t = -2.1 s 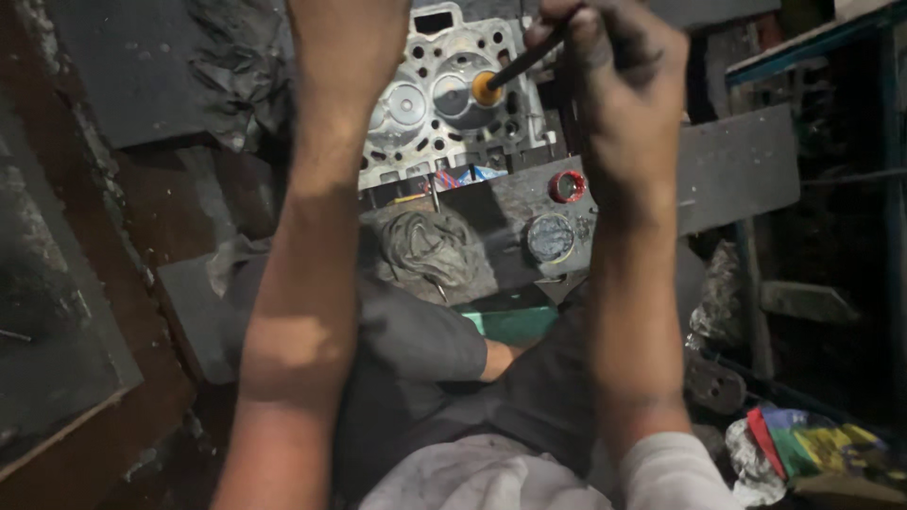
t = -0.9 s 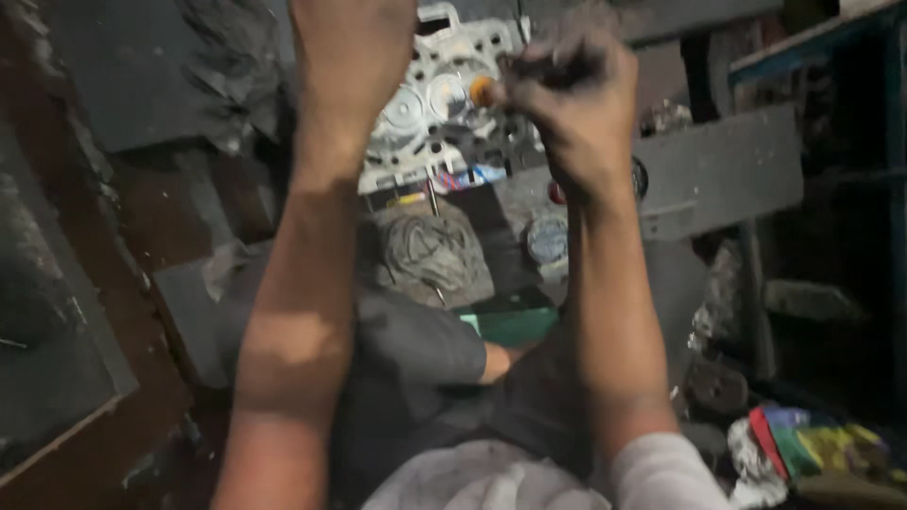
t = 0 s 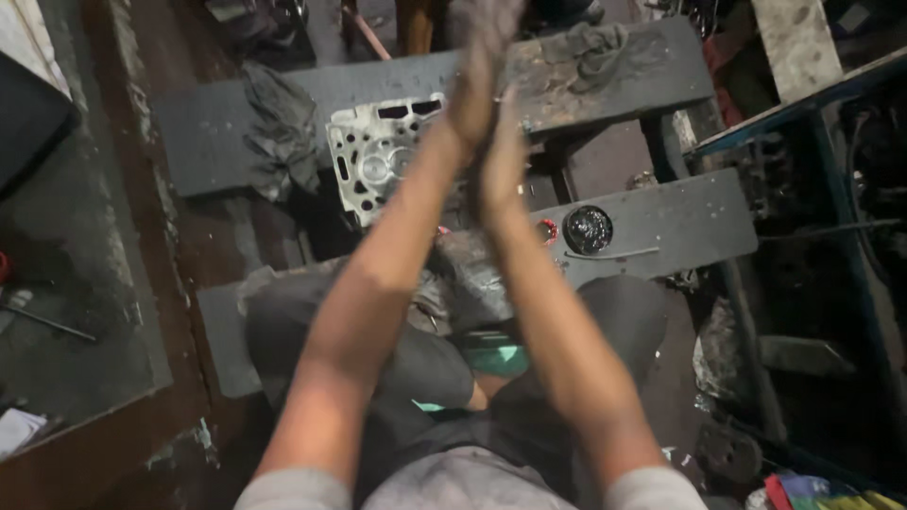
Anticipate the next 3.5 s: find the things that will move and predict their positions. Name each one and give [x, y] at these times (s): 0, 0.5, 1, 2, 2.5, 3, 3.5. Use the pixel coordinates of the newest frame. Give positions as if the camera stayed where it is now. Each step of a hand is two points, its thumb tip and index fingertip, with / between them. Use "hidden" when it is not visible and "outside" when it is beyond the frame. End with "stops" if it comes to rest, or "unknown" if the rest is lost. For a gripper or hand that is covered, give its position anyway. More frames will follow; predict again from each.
valve lapping stick with orange suction cup: hidden hidden hidden [471, 144] [479, 105] [475, 128] hidden
left hand: [468, 11]/outside outside [498, 104]/[485, 26] [476, 125]/[465, 42] [402, 140]/[391, 82] [283, 68]/[322, 39] [449, 29]/[468, 7]
right hand: [516, 98]/[499, 73] [492, 102]/[486, 65] [539, 41]/[528, 19] outside outside/[505, 11] [487, 21]/[490, 74] [504, 85]/[472, 77]

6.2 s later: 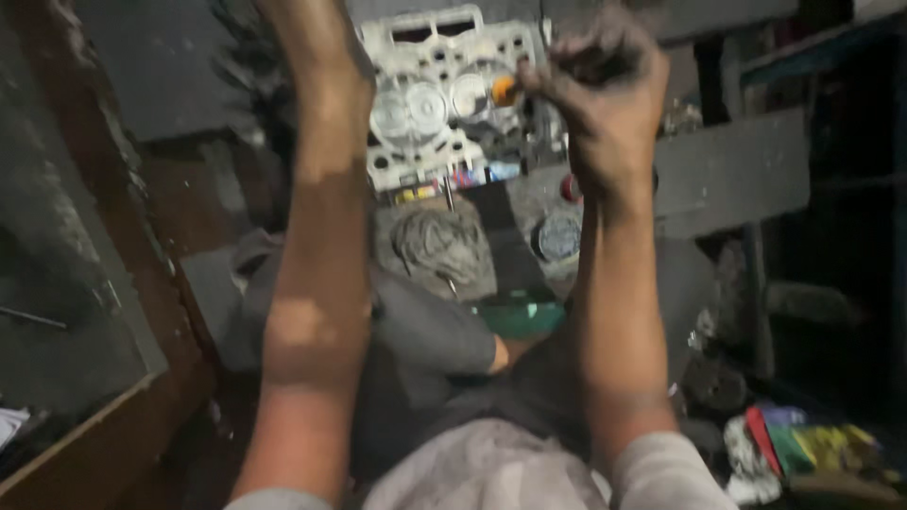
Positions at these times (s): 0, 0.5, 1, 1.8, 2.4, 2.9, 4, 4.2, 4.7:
valve lapping stick with orange suction cup: [533, 79] [547, 79] [534, 88] [552, 95] [561, 70] [555, 58] [567, 78] [561, 75] [707, 133]
right hand: [529, 66]/[567, 48] [598, 57]/[585, 36] [550, 69]/[564, 51] [594, 67]/[582, 55] [573, 51]/[561, 44] [561, 59]/[556, 45] [568, 99]/[577, 65] [557, 100]/[571, 60] [753, 125]/[727, 138]

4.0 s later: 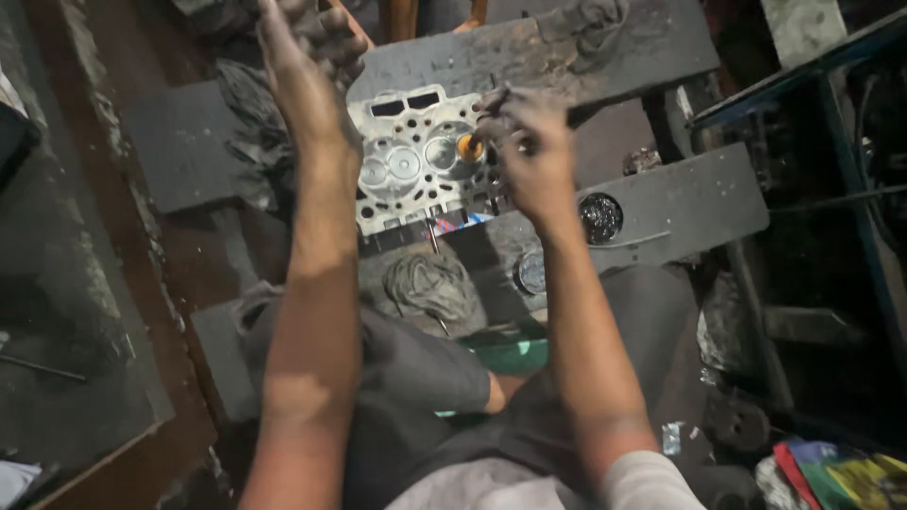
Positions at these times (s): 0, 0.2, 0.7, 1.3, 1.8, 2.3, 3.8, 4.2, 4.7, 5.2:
valve lapping stick with orange suction cup: [486, 125] [487, 124] [629, 161] [688, 142] [528, 213] [519, 213] [544, 194] [611, 170] [593, 175] [575, 175]
dirty grey-green rag: [429, 289] [429, 289] [429, 289] [436, 281] [472, 206] [495, 195] [481, 192] [429, 172] [423, 136] [439, 142]
left hand: [266, 16]/[310, 9] [263, 9]/outside [403, 37]/[394, 50] [424, 266]/[421, 260] [447, 147]/[440, 167] [494, 191]/[491, 142] [487, 197]/[477, 165] [432, 188]/[424, 150] [482, 169]/[442, 119] [491, 175]/[440, 130]
right hand: [491, 140]/[495, 115] [488, 143]/[496, 113] [667, 151]/[648, 164] [639, 235]/[664, 167] [536, 241]/[539, 224] [517, 228]/[516, 197] [553, 207]/[551, 178] [602, 189]/[598, 176] [590, 191]/[581, 178] [572, 199]/[563, 184]

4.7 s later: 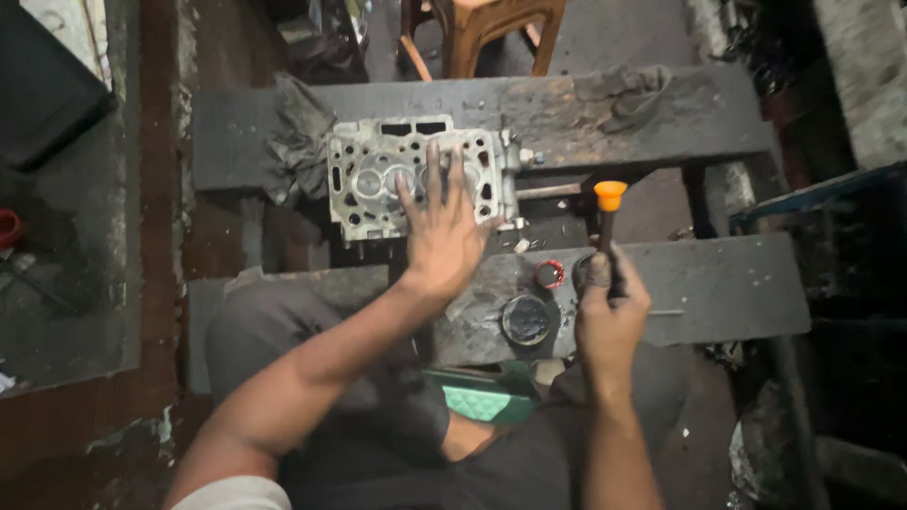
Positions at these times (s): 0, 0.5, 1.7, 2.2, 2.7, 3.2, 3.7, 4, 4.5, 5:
valve lapping stick with orange suction cup: [605, 241] [586, 238] [577, 247] [576, 250] [576, 247] [577, 249] [570, 249] [574, 246] [581, 250] [587, 247]
dirty grey-green rag: [442, 177] [457, 186] [450, 199] [450, 200] [464, 200] [462, 195] [461, 200] [449, 191] [461, 196] [455, 193]
left hand: [498, 218]/[469, 167] [505, 226]/[465, 176] [511, 244]/[474, 188] [519, 244]/[480, 173] [512, 234]/[480, 177] [510, 233]/[475, 180] [512, 236]/[475, 179] [512, 230]/[476, 179] stops
right hand: [597, 256]/[594, 243] [578, 261]/[575, 245] [569, 268]/[564, 253] [572, 266]/[568, 251] [572, 263]/[557, 251] [573, 266]/[559, 255] [567, 268]/[554, 254] [569, 268]/[559, 252] [577, 268]/[564, 255] [579, 267]/[567, 253]

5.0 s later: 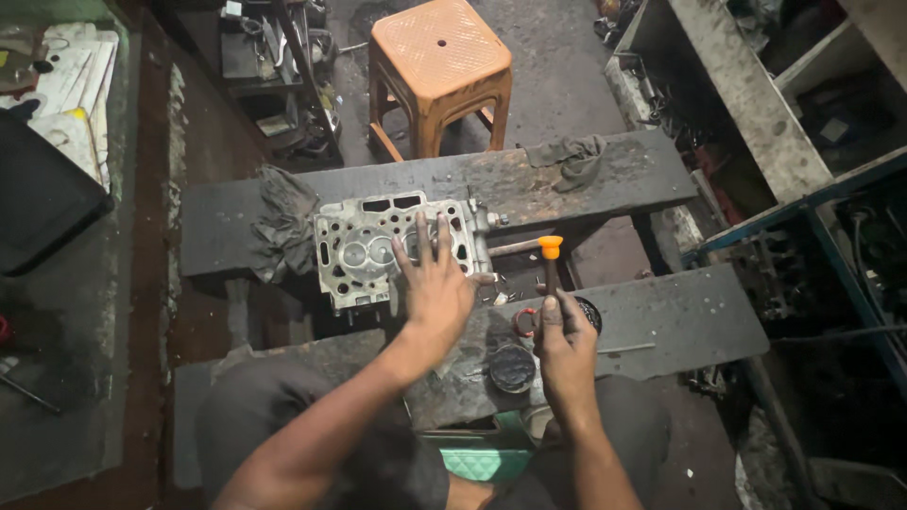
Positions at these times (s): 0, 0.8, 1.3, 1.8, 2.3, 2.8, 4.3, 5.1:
valve lapping stick with orange suction cup: [551, 282] [537, 288] [482, 353] [450, 378] [455, 396] stops
dirty grey-green rag: [428, 244] [398, 257] [408, 305] [403, 311] [416, 323] [459, 311] [444, 263] [442, 264]
left hand: [481, 271]/[445, 233] [452, 264]/[423, 253] [406, 253]/[384, 259] [426, 233]/[422, 255] [422, 243]/[413, 228] [446, 318]/[451, 299] [493, 285]/[495, 238] [523, 302]/[501, 234]
right hand: [547, 300]/[535, 289] [534, 305]/[525, 296] [474, 358]/[500, 336] [445, 365]/[455, 338] [457, 351]/[475, 353] [474, 336]/[474, 327] [619, 71]/[569, 49] outside

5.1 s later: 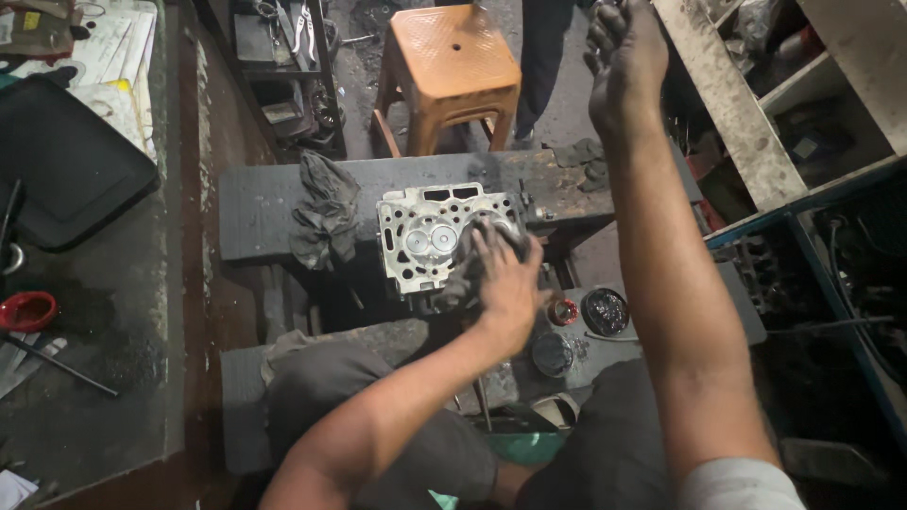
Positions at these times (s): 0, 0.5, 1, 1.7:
dirty grey-green rag: [473, 261] [475, 262] [479, 240] [457, 238]
left hand: [553, 297]/[533, 233] [562, 301]/[539, 234] [556, 286]/[539, 223] [534, 274]/[516, 217]
right hand: [638, 1]/[613, 1] outside/[683, 4] [721, 98]/[705, 100] [605, 259]/[618, 242]

